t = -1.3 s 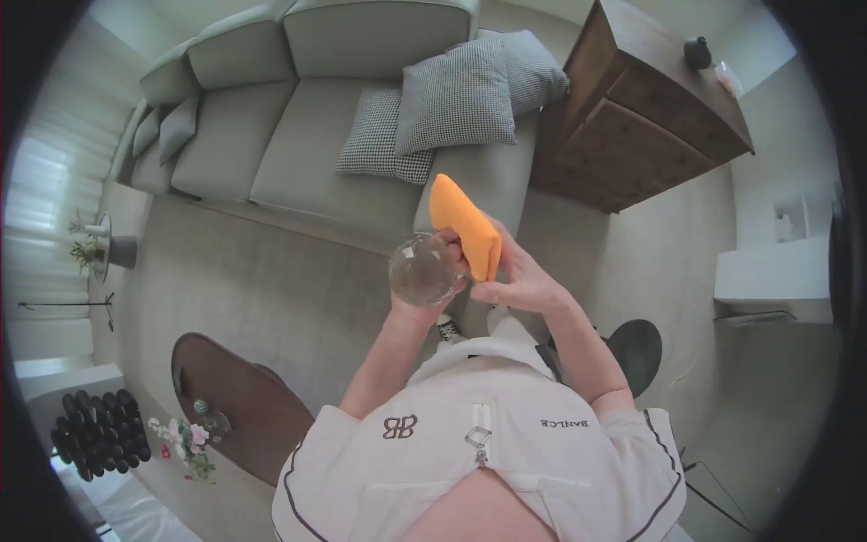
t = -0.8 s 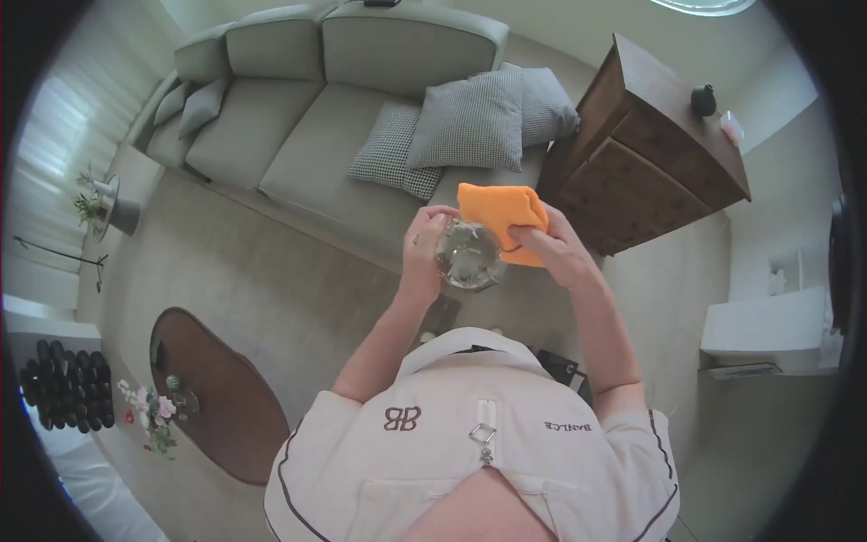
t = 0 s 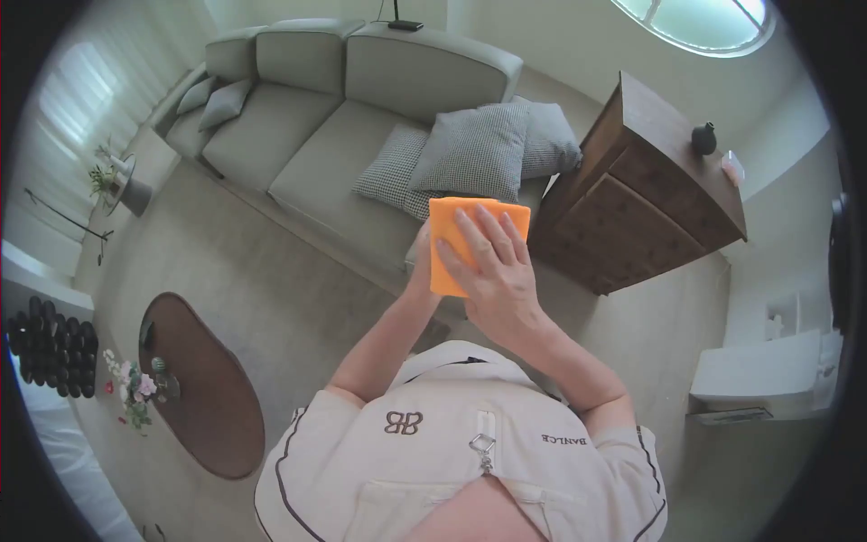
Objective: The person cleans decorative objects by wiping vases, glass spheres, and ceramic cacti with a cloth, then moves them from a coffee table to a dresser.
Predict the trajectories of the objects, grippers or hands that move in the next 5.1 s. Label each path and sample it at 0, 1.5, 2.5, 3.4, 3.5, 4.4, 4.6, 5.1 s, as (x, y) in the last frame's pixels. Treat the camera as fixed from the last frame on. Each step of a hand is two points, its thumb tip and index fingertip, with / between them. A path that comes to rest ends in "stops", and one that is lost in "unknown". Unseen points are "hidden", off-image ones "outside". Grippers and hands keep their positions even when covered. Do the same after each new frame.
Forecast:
clear glass sphere on a base: hidden (471, 265) (540, 239) (639, 180) (650, 163) (686, 143) (688, 143) (704, 144)
folded orange cloth: (471, 244) (524, 261) (613, 295) (684, 182) (688, 167) (743, 185) (735, 192) (737, 195)
left hand: (444, 214)/(452, 220) (497, 231)/(512, 232) (536, 220)/(547, 231) (632, 159)/(642, 161) (642, 145)/(654, 150) (681, 127)/(683, 132) (684, 130)/(685, 134) (690, 128)/(700, 135)
right hand: (476, 269)/(441, 244) (540, 278)/(512, 264) (611, 314)/(612, 281) (663, 198)/(685, 181) (666, 178)/(691, 166) (744, 207)/(745, 182) (736, 210)/(735, 192) (706, 150)/(717, 130)

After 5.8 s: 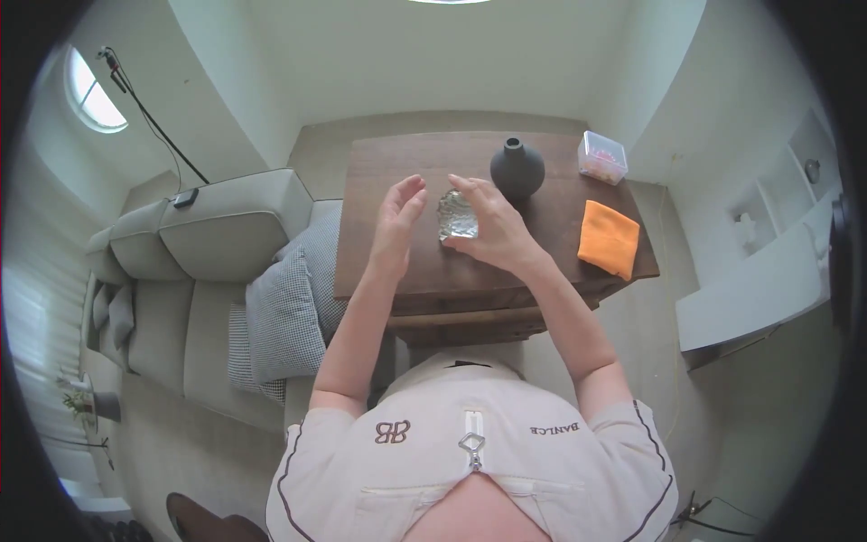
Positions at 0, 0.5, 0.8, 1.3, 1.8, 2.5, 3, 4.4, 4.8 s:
clear glass sphere on a base: (458, 217) (465, 214) (467, 216) (460, 174) (468, 175) (468, 175) (470, 176) (468, 208) (468, 208)
folded orange cloth: (608, 240) (608, 240) (608, 240) (608, 240) (608, 240) (608, 240) (608, 240) (602, 243) (541, 352)
round dark gray vase: (516, 169) (516, 165) (516, 165) (526, 171) (523, 175) (531, 178) (536, 178) (545, 187) (545, 187)
left hand: (423, 190)/(421, 177) (490, 239)/(449, 179) (488, 240)/(456, 187) (487, 183)/(445, 154) (488, 194)/(447, 146) (487, 194)/(452, 151) (481, 199)/(447, 151) (338, 440)/(336, 430) (320, 489)/(320, 484)
right hand: (453, 238)/(454, 179) (505, 176)/(534, 132) (505, 181)/(529, 140) (522, 185)/(539, 141) (515, 193)/(537, 144) (531, 195)/(536, 149) (535, 200)/(556, 149) (595, 249)/(602, 227) (368, 384)/(368, 376)

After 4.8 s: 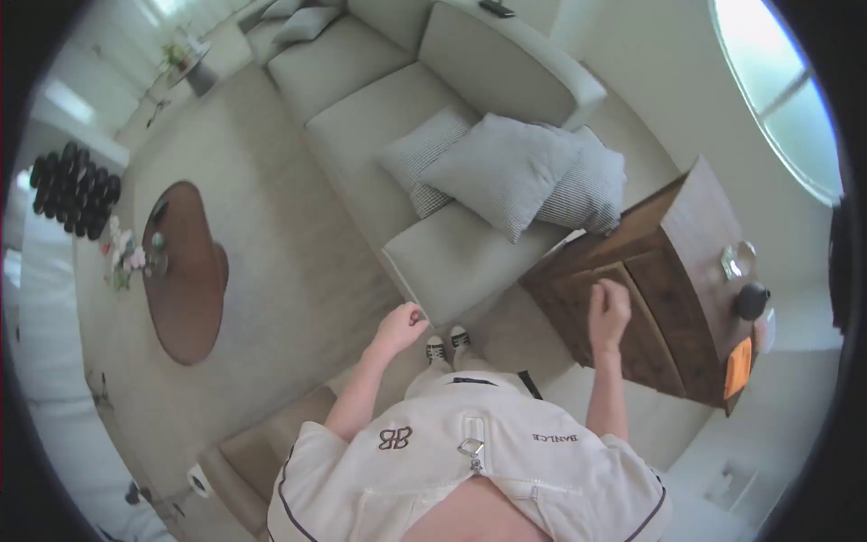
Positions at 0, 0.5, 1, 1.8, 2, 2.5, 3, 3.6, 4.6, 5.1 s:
left hand: (425, 322)/(421, 315) (374, 440)/(376, 441) (290, 416)/(295, 417) (214, 329)/(219, 331) (212, 317)/(218, 321) (173, 272)/(169, 275) (175, 253)/(178, 255) (173, 214)/(179, 216) (175, 174)/(178, 176) (180, 171)/(183, 172)
right hand: (606, 288)/(609, 283) (440, 323)/(445, 314) (357, 294)/(363, 296) (284, 192)/(283, 193) (209, 189)/(212, 190) (176, 196)/(180, 196) (146, 208)/(151, 206) (144, 213)/(147, 210) (155, 249)/(152, 259) (159, 254)/(157, 252)

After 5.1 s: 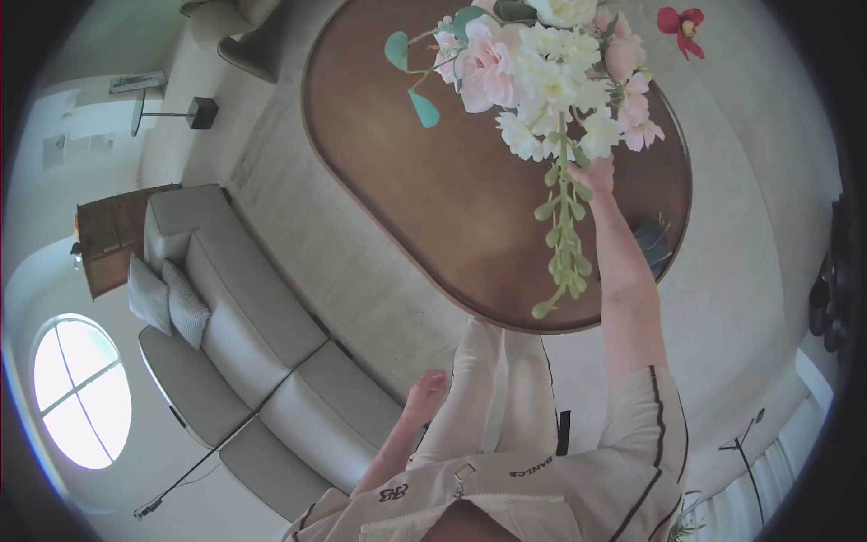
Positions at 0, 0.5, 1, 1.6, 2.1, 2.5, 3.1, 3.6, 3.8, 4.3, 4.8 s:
green ribbed ceramic cactus: hidden (587, 181) (361, 450) (90, 405) (56, 305) (47, 241) (54, 232) (58, 220) (58, 218) (63, 230) (67, 235)
left hand: (443, 382)/(445, 376) (440, 375)/(442, 367) (325, 508)/(302, 380) (90, 409)/(85, 366) (51, 331)/(60, 274) (48, 267)/(58, 227) (47, 249)/(56, 222) (51, 233)/(59, 218) (51, 229)/(59, 217) (57, 237)/(63, 231) (63, 242)/(67, 238)
right hand: (564, 157)/(590, 165) (572, 175)/(595, 168) (350, 511)/(343, 388) (71, 447)/(70, 357) (58, 339)/(44, 281) (38, 250)/(36, 229) (58, 197)/(59, 195) (71, 154)/(73, 153) (67, 148)/(70, 147) (64, 192)/(66, 192) (67, 212)/(68, 212)

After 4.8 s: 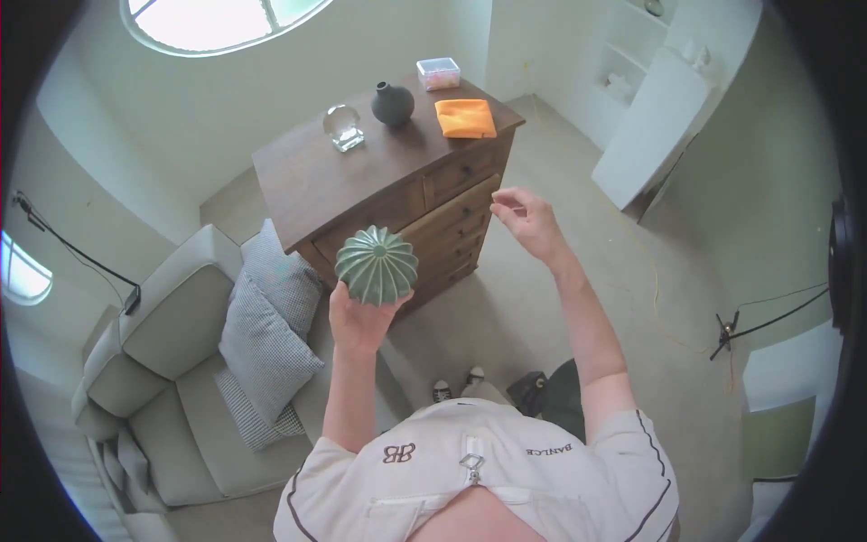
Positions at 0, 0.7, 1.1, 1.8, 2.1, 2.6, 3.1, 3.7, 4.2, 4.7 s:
folded orange cloth: (465, 118) (457, 103) (419, 123) (386, 158) (385, 173) (387, 163) (387, 183) (390, 162) (390, 170) (384, 169)
green ribbed ceramic cactus: (377, 266) (392, 179) (386, 154) (347, 156) (349, 158) (336, 160) (327, 165) stops
left hand: (337, 277)/(372, 241) (367, 187)/(386, 169) (364, 158)/(387, 142) (332, 160)/(362, 149) (328, 164)/(368, 152) (310, 168)/(341, 151) (288, 174)/(331, 152) (326, 184)/(340, 157) (296, 175)/(336, 153) (294, 174)/(333, 151)
right hand: (493, 204)/(491, 200) (470, 113)/(472, 114) (435, 133)/(429, 106) (387, 171)/(370, 146) (390, 180)/(370, 164) (387, 166)/(370, 161) (382, 203)/(375, 180) (383, 176)/(361, 164) (386, 179)/(369, 174) (380, 179)/(355, 173)

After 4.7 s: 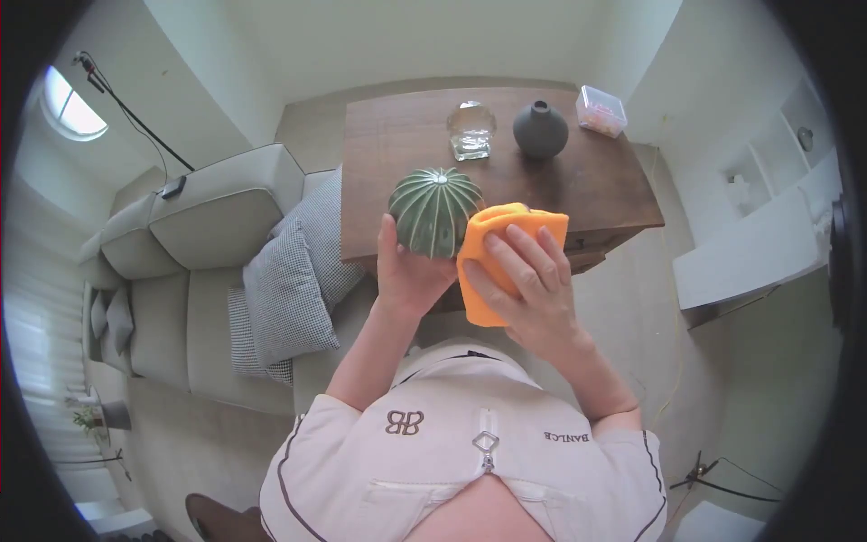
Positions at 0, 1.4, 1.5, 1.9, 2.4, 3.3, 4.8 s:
folded orange cloth: (507, 260) (514, 287) (526, 272) (509, 284) (536, 267) (522, 280) (539, 224)
green ribbed ceramic cactus: (435, 213) (435, 216) (433, 222) (432, 221) (445, 242) (440, 253) (408, 226)
left hand: (386, 210)/(452, 189) (373, 205)/(461, 194) (364, 205)/(456, 195) (370, 204)/(459, 196) (374, 224)/(474, 205) (375, 239)/(466, 217) (351, 234)/(431, 199)
right hand: (496, 270)/(470, 263) (504, 314)/(495, 296) (518, 298)/(507, 281) (506, 301)/(487, 290) (512, 306)/(534, 232) (506, 297)/(524, 274) (556, 241)/(556, 223)

